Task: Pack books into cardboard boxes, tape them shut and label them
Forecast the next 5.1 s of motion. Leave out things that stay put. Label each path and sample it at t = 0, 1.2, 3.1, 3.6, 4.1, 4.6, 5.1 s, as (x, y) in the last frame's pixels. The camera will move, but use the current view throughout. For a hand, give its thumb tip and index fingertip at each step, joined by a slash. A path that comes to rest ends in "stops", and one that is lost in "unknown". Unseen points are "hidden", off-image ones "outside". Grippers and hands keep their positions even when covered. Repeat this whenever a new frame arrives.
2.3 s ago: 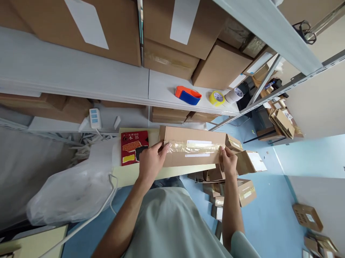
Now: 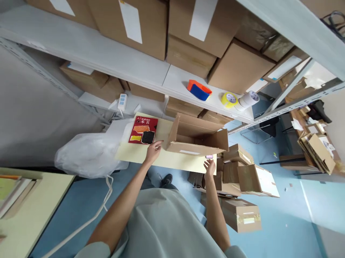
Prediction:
red book: (143, 130) (143, 130) (142, 130) (150, 125) (141, 124) (206, 115) (215, 128)
white foam wrapping sheet: (119, 133) hidden (142, 133) (152, 129) (142, 127) (205, 120) (214, 129)
right hand: (213, 157)/(206, 158) (156, 140)/(157, 141) (149, 135)/(148, 135) (145, 128)/(148, 128) (147, 131)/(148, 131) (210, 129)/(210, 128) (213, 134)/(216, 136)

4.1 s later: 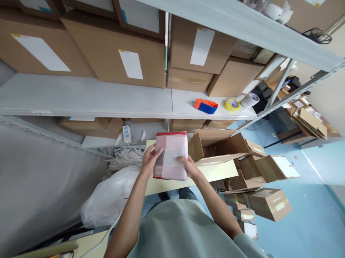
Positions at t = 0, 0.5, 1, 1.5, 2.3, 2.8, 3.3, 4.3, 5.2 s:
long brown cardboard box with white label: (217, 146) (217, 146) (217, 148) (213, 159) (213, 154) (217, 153) (217, 152) (199, 147) (199, 149)
red book: (171, 155) (239, 134) (238, 137) (225, 147) (210, 158) (212, 150) (213, 148) (213, 148) hidden
white foam wrapping sheet: (171, 157) (241, 137) (243, 138) (228, 146) (210, 158) (214, 150) (215, 149) (215, 149) hidden
left hand: (162, 149)/(159, 144) (208, 145)/(207, 138) (213, 159)/(211, 158) (210, 173)/(209, 172) (206, 172)/(212, 168) (215, 166)/(213, 169) (203, 162)/(191, 145) (192, 147)/(180, 134) (187, 150)/(185, 150)
right hand: (178, 159)/(177, 158) (243, 143)/(238, 140) (236, 142)/(238, 142) (226, 151)/(223, 151) (211, 160)/(208, 160) (219, 153)/(213, 147) (244, 149)/(237, 149) (221, 147)/(222, 144) (217, 145)/(219, 143)

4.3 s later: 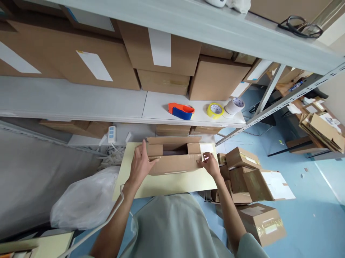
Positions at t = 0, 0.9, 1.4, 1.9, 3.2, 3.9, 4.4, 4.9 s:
orange and blue tape dispenser: (181, 111) (181, 111) (181, 111) (181, 111) (181, 111) (181, 111) (179, 109) (165, 141)
left hand: (160, 157)/(149, 142) (156, 160)/(154, 159) (167, 156)/(157, 154) (158, 158)/(151, 157) (156, 162)/(155, 160) (161, 139)/(161, 131) (147, 134)/(150, 127) (131, 154)/(132, 145)
right hand: (197, 159)/(201, 155) (193, 156)/(198, 153) (177, 156)/(178, 156) (197, 155)/(198, 155) (203, 157)/(201, 158) (187, 121)/(188, 116) (176, 115)/(183, 108) (163, 148)/(167, 136)

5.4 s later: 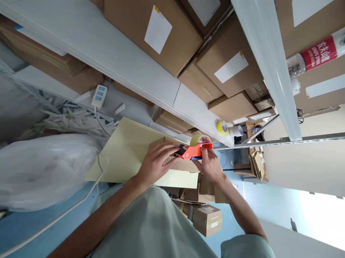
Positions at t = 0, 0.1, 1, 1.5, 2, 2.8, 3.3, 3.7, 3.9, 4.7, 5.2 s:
long brown cardboard box with white label: (178, 158) (176, 159) (168, 157) (170, 157) (172, 157) (175, 157) (177, 158) (181, 157) stops
orange and blue tape dispenser: (195, 150) (194, 152) (198, 168) (194, 150) (193, 149) (188, 148) (196, 156) (192, 157) (189, 156) (192, 157) (217, 164)
left hand: (178, 157)/(182, 149) (176, 159)/(179, 151) (156, 152)/(153, 154) (154, 149)/(152, 151) (156, 150)/(155, 150) (168, 153)/(169, 146) (166, 155)/(167, 149) (169, 155)/(167, 148) (167, 153)/(166, 147) (177, 147)/(164, 138) (177, 147)/(165, 138)
right hand: (192, 157)/(195, 148) (191, 160)/(193, 150) (192, 173)/(205, 173) (187, 153)/(203, 157) (186, 152)/(202, 155) (179, 151)/(198, 153) (189, 159)/(205, 160) (188, 162)/(197, 160) (187, 160)/(193, 157) (192, 159)/(194, 157) (216, 166)/(223, 167)

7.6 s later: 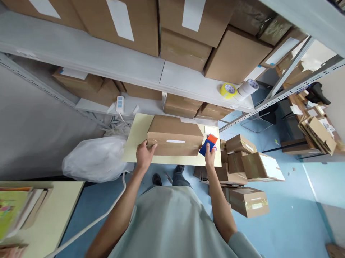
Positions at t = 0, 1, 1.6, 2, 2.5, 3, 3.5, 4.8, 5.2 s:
orange and blue tape dispenser: (208, 145) (208, 162) (205, 167) (202, 162) (202, 162) (201, 162) (192, 168) (203, 138) (199, 132)
left hand: (155, 145)/(150, 142) (167, 153)/(163, 141) (199, 147)/(198, 139) (198, 147)/(199, 140) (199, 148)/(199, 141) (201, 135)/(197, 125) (198, 138)/(195, 131) (196, 140)/(194, 133) (195, 139)/(193, 133)
right hand: (208, 142)/(205, 147) (207, 163)/(206, 162) (203, 172)/(207, 166) (200, 166)/(204, 161) (199, 166)/(203, 161) (198, 166)/(201, 162) (195, 170)/(192, 168) (202, 141)/(204, 138) (199, 135)/(198, 132)

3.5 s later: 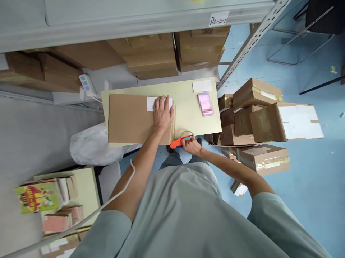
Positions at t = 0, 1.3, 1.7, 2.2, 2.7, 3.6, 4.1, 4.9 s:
long brown cardboard box with white label: (141, 119) (141, 118) (142, 117) (141, 118) (126, 111) (126, 95) (129, 94) (137, 108)
orange and blue tape dispenser: (182, 141) (191, 102) (183, 95) (183, 96) (185, 110) (150, 130) (181, 95) (186, 111)
left hand: (174, 106)/(170, 96) (172, 109)/(170, 99) (171, 109)/(169, 100) (172, 110)/(169, 99) (165, 124)/(171, 113) (153, 105)/(151, 93) (153, 106)/(151, 94) (160, 90)/(150, 84)
right hand: (185, 143)/(183, 140) (189, 106)/(192, 101) (183, 100)/(183, 94) (184, 100)/(184, 96) (184, 115)/(188, 109) (153, 131)/(153, 133) (182, 98)/(184, 97) (186, 114)/(188, 112)

